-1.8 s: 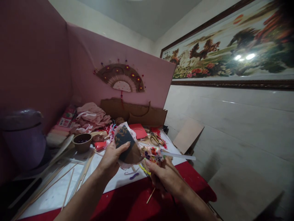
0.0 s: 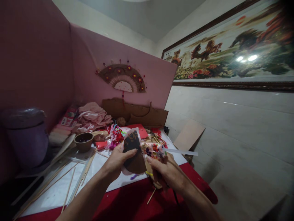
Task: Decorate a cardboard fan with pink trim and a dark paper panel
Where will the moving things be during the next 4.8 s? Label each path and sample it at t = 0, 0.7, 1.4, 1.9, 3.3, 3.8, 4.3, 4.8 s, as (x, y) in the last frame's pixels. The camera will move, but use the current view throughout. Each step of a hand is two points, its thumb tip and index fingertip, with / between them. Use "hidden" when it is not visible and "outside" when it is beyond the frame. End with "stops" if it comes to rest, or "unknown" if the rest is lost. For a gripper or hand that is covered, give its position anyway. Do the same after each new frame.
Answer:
semicircular cardboard fan with dark panel and pink trim: (134, 153) (134, 155) (134, 156) (134, 156) (130, 151) (130, 148) (130, 150) (128, 145)
floral-patterned hot glue gun: (154, 152) (155, 152) (154, 150) (155, 154) (170, 151) (165, 158) (172, 160) (172, 160)
left hand: (139, 150)/(139, 144) (139, 151)/(139, 145) (140, 153)/(139, 147) (140, 152)/(139, 146) (135, 147)/(134, 142) (132, 144)/(132, 139) (129, 145)/(132, 135) (128, 140)/(130, 136)
right hand: (148, 156)/(155, 180) (148, 158)/(156, 182) (148, 154)/(156, 180) (148, 158)/(157, 181) (163, 151)/(163, 154) (166, 163)/(165, 154) (142, 153)/(139, 163) (157, 149)/(142, 164)

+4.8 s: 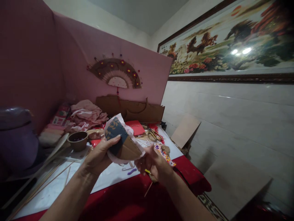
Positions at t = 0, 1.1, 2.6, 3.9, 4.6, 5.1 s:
left hand: (122, 137)/(124, 133) (123, 137)/(124, 128) (126, 139)/(126, 129) (123, 137)/(124, 127) (126, 140)/(127, 133) (127, 140)/(126, 134)
right hand: (151, 144)/(137, 160) (142, 147)/(141, 148) (143, 146)/(142, 160) (153, 140)/(143, 151) (141, 149)/(141, 157) (138, 149)/(145, 160)

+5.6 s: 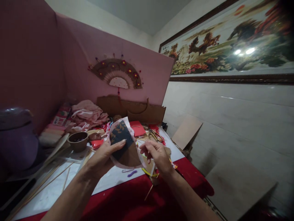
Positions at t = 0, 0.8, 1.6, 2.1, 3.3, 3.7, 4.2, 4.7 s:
semicircular cardboard fan with dark panel and pink trim: (124, 145) (127, 149) (128, 152) (129, 153) (130, 155) stops
left hand: (127, 143)/(128, 135) (130, 146)/(131, 140) (132, 150)/(135, 144) (132, 152)/(134, 140) (134, 151)/(136, 145) (135, 154)/(138, 147) (136, 155)/(137, 148) (136, 152)/(138, 146)
right hand: (147, 141)/(140, 150) (138, 147)/(142, 159) (138, 141)/(142, 153) (137, 144)/(140, 156) (142, 140)/(142, 154) (138, 143)/(141, 153) (139, 143)/(141, 156) (138, 146)/(137, 155)

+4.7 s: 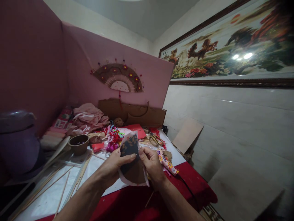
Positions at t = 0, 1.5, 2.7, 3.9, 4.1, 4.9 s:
left hand: (138, 156)/(139, 149) (131, 145)/(131, 138) (129, 145)/(128, 141) (141, 156)/(140, 154) (143, 158)/(142, 152) (140, 156)/(139, 144)
right hand: (140, 149)/(138, 158) (137, 163)/(141, 150) (143, 178)/(139, 161) (151, 155)/(143, 147) (148, 157)/(140, 147) (162, 147)/(160, 148)

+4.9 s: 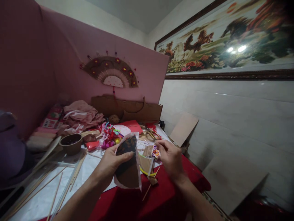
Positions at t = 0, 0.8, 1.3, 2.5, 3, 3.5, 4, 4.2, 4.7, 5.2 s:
semicircular cardboard fan with dark panel and pink trim: (128, 163) (126, 158) (126, 158) (128, 163) (128, 163) (128, 165) (129, 167) (130, 168) (130, 170) (131, 171)
floral-patterned hot glue gun: (157, 152) (161, 153) (171, 144) hidden (155, 156) (156, 155) (156, 154) (157, 153) (158, 151) (159, 150)
left hand: (135, 153)/(134, 141) (133, 150)/(132, 144) (133, 150)/(132, 143) (138, 156)/(137, 151) (138, 155)/(137, 151) (139, 156)/(138, 146) (140, 157)/(139, 150) (140, 158)/(140, 150) (141, 160)/(142, 151) (141, 160)/(143, 151)
right hand: (158, 142)/(155, 143) (163, 156)/(165, 156) (172, 144)/(171, 152) unknown

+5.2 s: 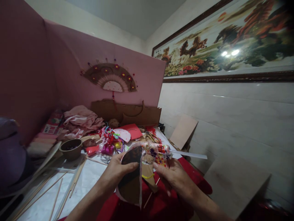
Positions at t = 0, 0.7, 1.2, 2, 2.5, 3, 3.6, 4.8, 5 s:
floral-patterned hot glue gun: (158, 153) (157, 154) (157, 155) (157, 157) (155, 158) (158, 157) (154, 159) (155, 158) (162, 157)
left hand: (141, 164)/(142, 154) (141, 163)/(142, 155) (141, 165)/(142, 154) (142, 165)/(141, 160) (142, 165)/(141, 160) (142, 165)/(142, 161) (142, 166)/(142, 158) (143, 165)/(143, 158) (140, 163)/(141, 151)

